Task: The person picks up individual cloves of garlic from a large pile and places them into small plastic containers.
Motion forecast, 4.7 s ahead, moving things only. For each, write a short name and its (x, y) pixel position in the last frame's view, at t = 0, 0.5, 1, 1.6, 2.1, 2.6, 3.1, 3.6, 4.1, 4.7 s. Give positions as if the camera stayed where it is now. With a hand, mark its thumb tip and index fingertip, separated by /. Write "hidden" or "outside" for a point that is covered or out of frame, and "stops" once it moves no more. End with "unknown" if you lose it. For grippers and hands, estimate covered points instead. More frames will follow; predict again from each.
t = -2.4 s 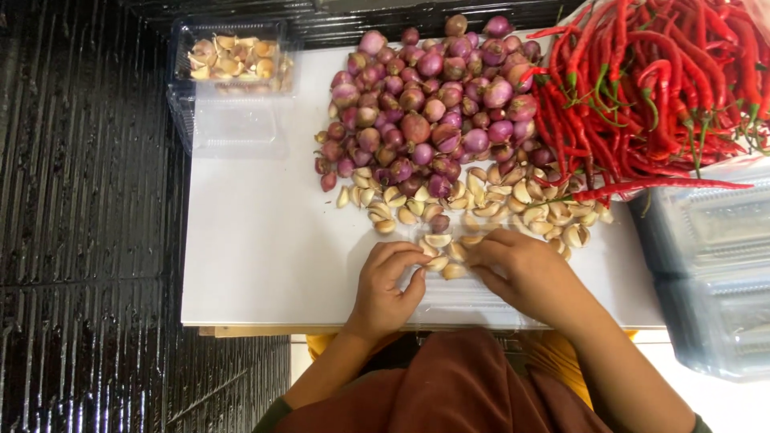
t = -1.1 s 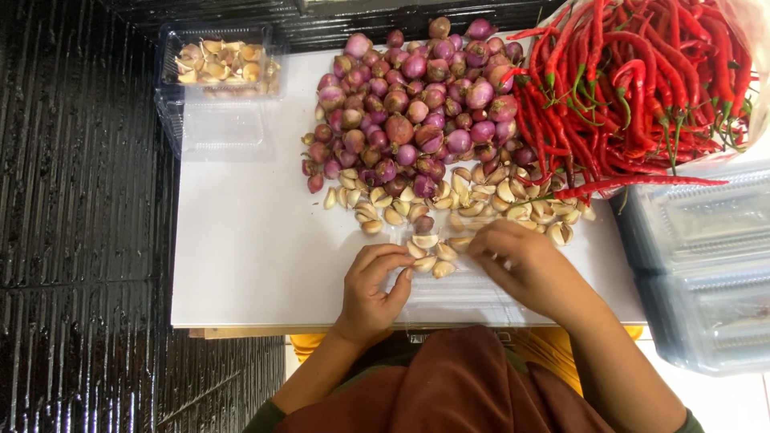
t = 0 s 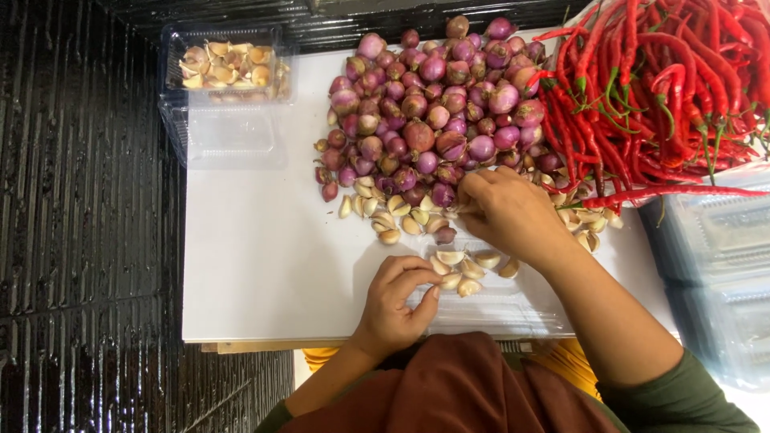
cream garlic clove: (486, 259) (486, 259) (486, 259) (486, 259) (486, 259) (486, 259) (486, 259) (486, 259) (486, 258) (481, 243)
beige garlic clove: hidden hidden (489, 206) (471, 257) (471, 257) (471, 257) (471, 257) (477, 268) (485, 281) (482, 268)
left hand: (436, 287)/(441, 281) (437, 285)/(442, 279) (437, 285)/(440, 275) (451, 302)/(436, 267) (447, 293)/(439, 267) (446, 293)/(443, 271) (444, 285)/(448, 272) (488, 288)/(489, 274) (480, 306)/(490, 267) (486, 288)/(488, 255)
right hand: (470, 224)/(472, 203) (472, 217)/(473, 210) (493, 217)/(497, 204) (488, 266)/(502, 266) (496, 279)/(511, 277) (501, 287)/(506, 277) (506, 287)/(507, 280) (521, 264)/(513, 260) (545, 246)/(536, 211) (558, 235)/(558, 223)

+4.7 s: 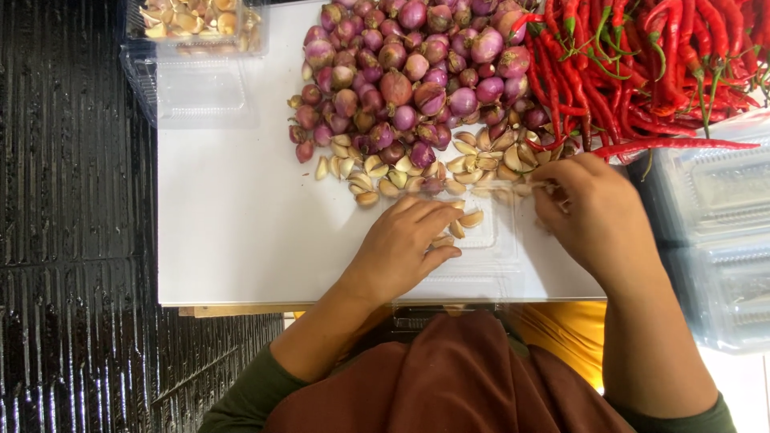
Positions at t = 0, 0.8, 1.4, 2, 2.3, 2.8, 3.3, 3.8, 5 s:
plump beige garlic clove: (547, 189) (469, 233) stops
curved garlic clove: hidden hidden hidden (506, 154) (491, 225) (485, 218) stops
small pale garlic clove: hidden hidden hidden hidden hidden hidden hidden (524, 191) (484, 251)
right hand: (534, 195)/(534, 183) (508, 233)/(493, 222) (505, 171)/(505, 154) (507, 165)/(512, 151) (497, 236)/(497, 232) (497, 239)/(493, 230) (544, 202)/(541, 182) (528, 200)/(527, 184) (515, 213)/(523, 199)

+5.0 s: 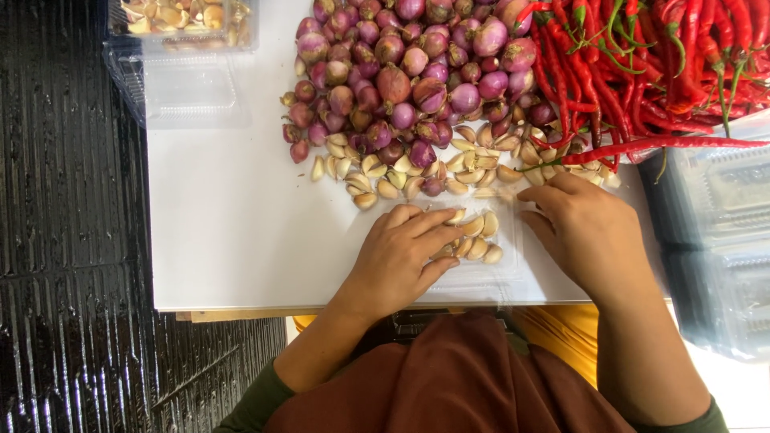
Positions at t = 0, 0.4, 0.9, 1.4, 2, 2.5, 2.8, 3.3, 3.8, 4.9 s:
long pale garlic clove: (520, 198) (525, 203) (474, 215) stops
beige garlic clove: (509, 174) (509, 174) (509, 174) (504, 172) (446, 219) stops
white garlic clove: hidden hidden hidden hidden hidden hidden hidden hidden (469, 158) (450, 229)
left hand: (457, 259)/(467, 229) (454, 263)/(465, 231) (453, 261)/(465, 229) (453, 263)/(459, 237) (452, 265)/(447, 200) (451, 264)/(438, 190) (452, 266)/(439, 194) (449, 264)/(440, 197) (450, 263)/(442, 196) (442, 263)/(440, 239)
right hand: (521, 217)/(529, 202) (524, 211)/(546, 209) (516, 196)/(511, 177) (509, 181)/(506, 170) (460, 239)/(455, 224) (457, 215)/(448, 207) (485, 166)/(475, 163) (469, 179)/(466, 162) (469, 171)/(473, 158) (449, 188)/(461, 185)

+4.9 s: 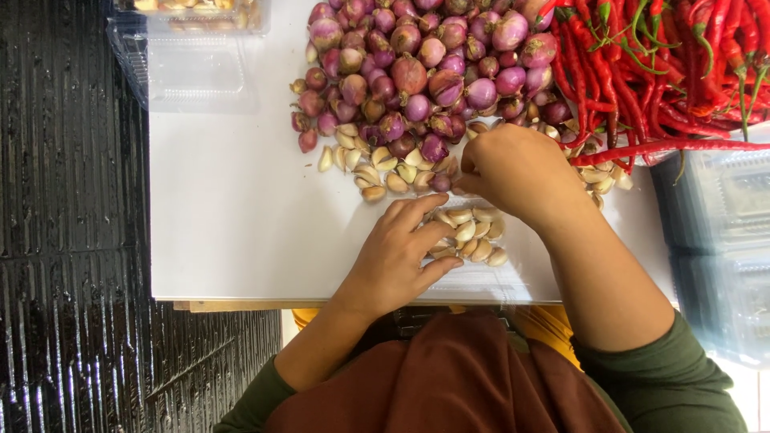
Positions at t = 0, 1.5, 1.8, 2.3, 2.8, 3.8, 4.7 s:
clear plastic clamshell container: (463, 245) (465, 242) (454, 241) (439, 244) (441, 240) (476, 233) (455, 238)
slender garlic clove: hidden (485, 158) (476, 161) (469, 164) (478, 164) (502, 195) (447, 210)
left hand: (453, 259)/(452, 235) (457, 256)/(452, 226) (451, 249)/(445, 222) (441, 245)/(437, 218) (444, 242)/(436, 217) (430, 238)/(414, 219) (442, 259)/(427, 192)
right hand: (462, 184)/(474, 182) (482, 171)/(489, 160) (473, 177)/(479, 161) (467, 175)/(470, 162) (476, 171)/(482, 158) (502, 217)/(504, 205) (450, 235)/(446, 226)

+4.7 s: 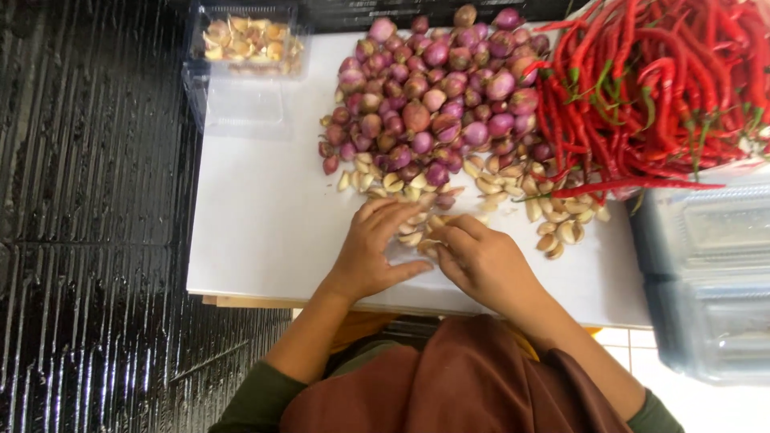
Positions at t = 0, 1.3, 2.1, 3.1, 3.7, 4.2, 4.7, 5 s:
left hand: (431, 268)/(421, 210) (407, 249)/(402, 221) (409, 249)/(404, 227) (409, 267)/(405, 233) (430, 276)/(421, 221) (426, 268)/(418, 233) stops
right hand: (437, 247)/(434, 239) (481, 189)/(483, 173) (437, 254)/(440, 236) (430, 252)/(427, 235) (425, 247)/(419, 237) (439, 233)/(436, 222) (438, 236)/(432, 228) (434, 231)/(428, 225)

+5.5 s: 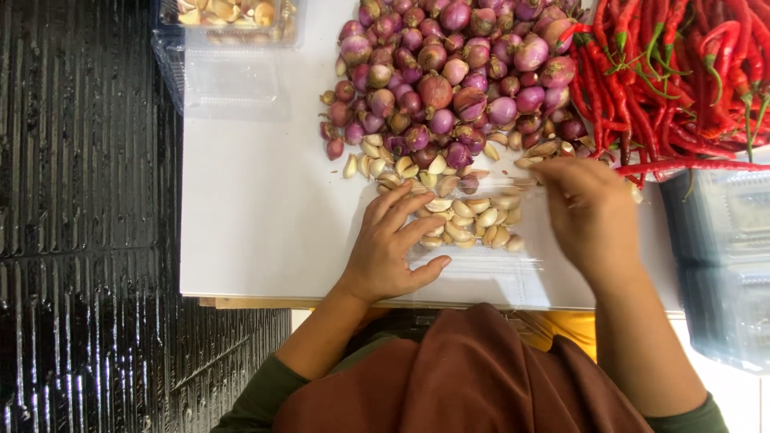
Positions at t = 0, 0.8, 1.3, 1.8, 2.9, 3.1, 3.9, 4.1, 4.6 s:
thin yellowish garlic clove: (491, 152) (491, 152) (491, 152) (491, 152) hidden hidden (496, 157) (498, 159) (490, 205)
left hand: (448, 258)/(441, 224) (447, 257)/(440, 226) (447, 258)/(441, 227) (447, 260)/(442, 228) (447, 260)/(441, 229) (448, 261)/(441, 230) (464, 243)/(461, 215) (462, 245)/(456, 227) (458, 244)/(455, 224)
right hand: (544, 178)/(530, 170) (541, 160)/(517, 156) (526, 174)/(521, 159) (489, 257)/(484, 240) (490, 166)/(495, 153) (489, 167)/(495, 155) (493, 167)/(497, 151) (494, 167)/(498, 153) (491, 219)/(488, 199)

